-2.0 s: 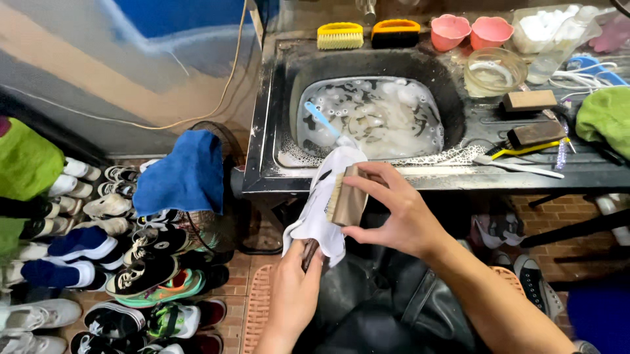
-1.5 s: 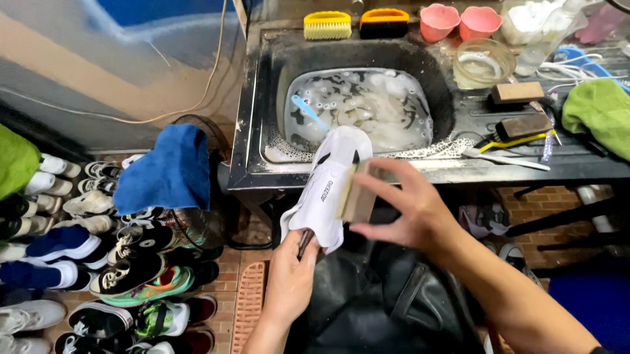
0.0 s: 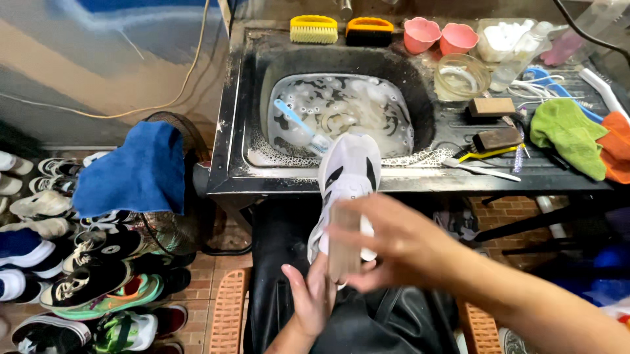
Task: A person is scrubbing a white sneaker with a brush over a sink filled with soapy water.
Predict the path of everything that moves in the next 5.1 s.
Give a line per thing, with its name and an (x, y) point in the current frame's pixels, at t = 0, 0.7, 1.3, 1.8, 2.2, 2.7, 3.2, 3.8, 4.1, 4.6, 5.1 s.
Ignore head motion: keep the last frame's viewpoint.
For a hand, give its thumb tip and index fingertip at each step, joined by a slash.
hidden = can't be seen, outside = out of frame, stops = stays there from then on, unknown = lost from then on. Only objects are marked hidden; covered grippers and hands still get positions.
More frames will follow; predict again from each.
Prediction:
white sneaker with black stripes: (345, 202) (351, 199) (347, 210) (340, 198) (336, 195) (336, 198) (338, 197) (339, 199) (336, 200) (321, 197) (323, 190)
wooden scrub brush with pale bristles: (345, 241) (349, 241) (379, 189) (372, 166) (370, 112) (342, 114) (362, 101) (380, 95) (395, 106) (351, 195) (344, 236)
left hand: (283, 269)/(350, 227) (282, 276)/(353, 233) (287, 283)/(345, 239) (351, 272)/(350, 242) (340, 244)/(342, 248) (340, 244)/(340, 251) (342, 241)/(340, 252) (340, 245)/(340, 252) (337, 247)/(338, 233) (298, 235)/(309, 221) (300, 240)/(310, 226)
right hand: (343, 279)/(328, 233) (354, 277)/(328, 237) (379, 222)/(377, 179) (366, 197)/(374, 154) (362, 137)/(364, 97) (335, 140)/(329, 104) (349, 125)/(352, 91) (367, 111)/(381, 74) (383, 116)/(397, 86) (352, 226)/(357, 185) (350, 272)/(344, 225)

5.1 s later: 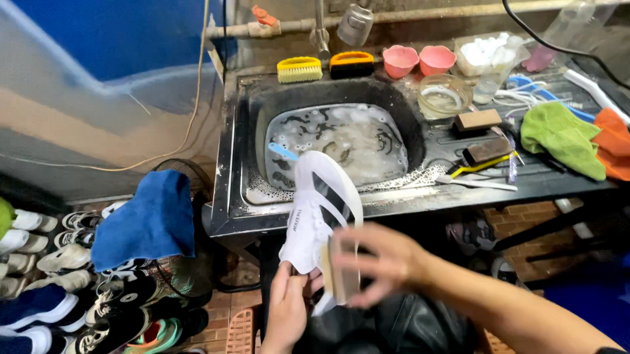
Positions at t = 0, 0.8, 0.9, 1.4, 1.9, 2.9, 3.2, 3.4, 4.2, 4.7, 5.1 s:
white sneaker with black stripes: (321, 221) (314, 225) (319, 227) (310, 219) (312, 219) (302, 222) (305, 215) (315, 220) (313, 217) (307, 218) (302, 219)
wooden scrub brush with pale bristles: (340, 269) (342, 251) (372, 194) (354, 285) (374, 219) (341, 260) (352, 297) (391, 209) (385, 225) (379, 280) (362, 228)
left hand: (303, 274)/(312, 258) (317, 274)/(324, 254) (323, 273)/(332, 257) (318, 265)/(325, 267) (314, 260)/(308, 234) (280, 257)/(293, 253) (309, 255)/(327, 245) (319, 251)/(331, 243) (328, 251)/(342, 240) (285, 239)/(295, 229) (287, 243)/(299, 236)
right hand: (349, 304)/(337, 259) (339, 280)/(341, 239) (359, 222)/(374, 183) (360, 332)/(353, 274) (372, 238)/(383, 205) (338, 291)/(343, 249) (356, 345)/(352, 285) (384, 229)/(399, 194) (382, 243)/(387, 210) (386, 322)/(382, 266) (356, 283)/(355, 241)

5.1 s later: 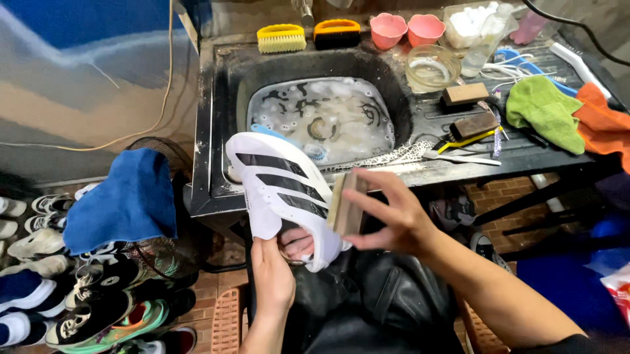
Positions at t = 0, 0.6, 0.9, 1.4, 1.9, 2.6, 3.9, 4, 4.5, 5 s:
white sneaker with black stripes: (285, 197) (299, 190) (306, 197) (311, 198) (316, 207) (317, 201) (322, 197) (323, 195) (319, 197) (289, 192)
wooden scrub brush with pale bristles: (346, 204) (318, 227) (331, 201) (333, 171) (314, 135) (307, 106) (342, 122) (370, 100) (406, 139) (440, 116)
left hand: (270, 222)/(283, 214) (271, 227)/(278, 246) (291, 236)/(292, 256) (312, 236)/(316, 257) (309, 228)/(313, 244) (305, 228)/(315, 241) (308, 214)/(315, 239) (309, 216)/(315, 240) (294, 217)/(308, 241) (257, 205)/(256, 227)
right hand: (341, 259)/(340, 217) (322, 260)/(310, 221) (333, 234)/(321, 193) (333, 200)/(324, 156) (311, 162)/(302, 126) (307, 130)/(323, 99) (344, 138)/(340, 106) (357, 115)/(366, 82) (397, 151)/(404, 123) (427, 122)/(452, 112)

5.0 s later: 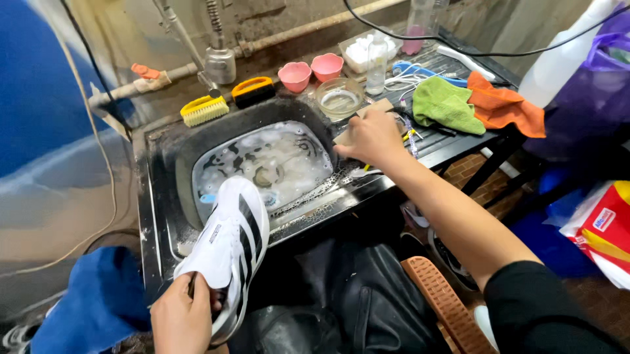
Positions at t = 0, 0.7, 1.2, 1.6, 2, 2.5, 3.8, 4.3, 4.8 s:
white sneaker with black stripes: (228, 254) (223, 255) (221, 257) (221, 257) (217, 270) (223, 261) (249, 278) (252, 264) (259, 267)
green microfiber cloth: (446, 105) (431, 99) (352, 131) (231, 179) (199, 233) (297, 180) (302, 272) outside (303, 293)
left hand: (198, 278)/(205, 299) (194, 278)/(194, 282) (195, 277)/(196, 294) (197, 276)/(200, 291) (197, 275)/(199, 287) (196, 292)/(201, 312) outside (241, 347)/(249, 343) (245, 339)/(241, 313)
right hand: (336, 149)/(355, 135) (435, 109)/(442, 100) unknown

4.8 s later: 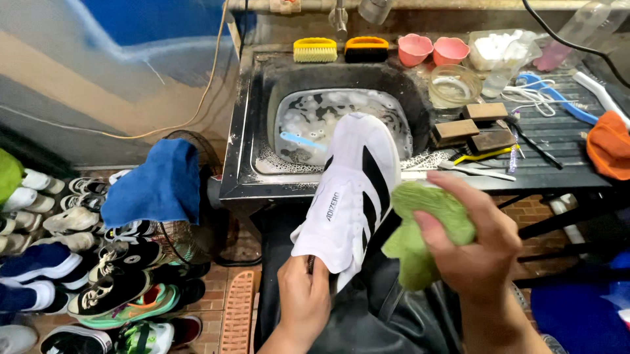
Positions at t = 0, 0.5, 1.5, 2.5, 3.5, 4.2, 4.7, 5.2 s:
white sneaker with black stripes: (351, 202) (326, 203) (303, 182) (329, 209) (301, 200) (262, 219) (277, 223) (300, 233)
green microfiber cloth: (428, 228) (480, 226) (342, 231) (358, 252) (388, 301) (388, 236) (344, 286) (417, 300)
left hand: (319, 255)/(318, 234) (283, 242)/(295, 245) (305, 215)/(300, 192) (295, 229)/(323, 221) (276, 247)/(270, 220) (248, 259)/(284, 229) (265, 262)/(300, 238) (314, 259)/(357, 266)
right hand: (418, 211)/(427, 184) (503, 244)/(531, 204) (342, 248)/(327, 241) (365, 266)/(353, 261) (382, 288)/(366, 272) (405, 236)/(399, 218) (346, 320)/(318, 308) (433, 318)/(415, 287)

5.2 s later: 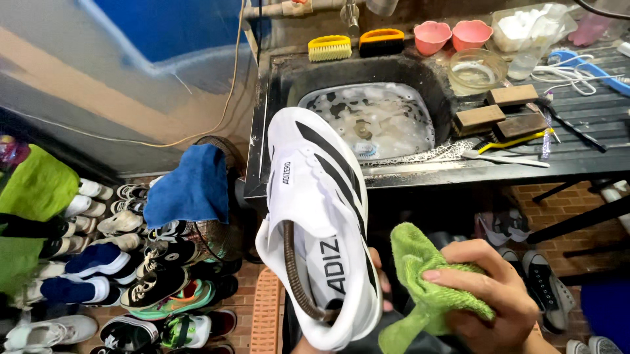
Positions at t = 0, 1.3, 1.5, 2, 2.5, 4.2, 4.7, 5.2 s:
white sneaker with black stripes: (318, 224) (307, 171) (306, 172) (272, 190) (317, 206) (366, 295) (372, 298) (378, 302)
green microfiber cloth: (431, 285) (513, 233) (352, 196) (403, 293) (367, 313) (399, 234) (374, 233) (414, 178)
left hand: (332, 249)/(375, 255) (309, 240)/(275, 209) (323, 251)/(306, 207) (280, 251)/(267, 216) (294, 259)/(314, 242) (325, 291)/(351, 316) unknown
right hand: (447, 303)/(429, 273) (515, 272)/(535, 267) (341, 242)/(326, 203) (433, 291)/(430, 257) (360, 311)/(344, 299) (379, 218)/(362, 202) (371, 266)/(342, 248) (399, 208)/(375, 204)

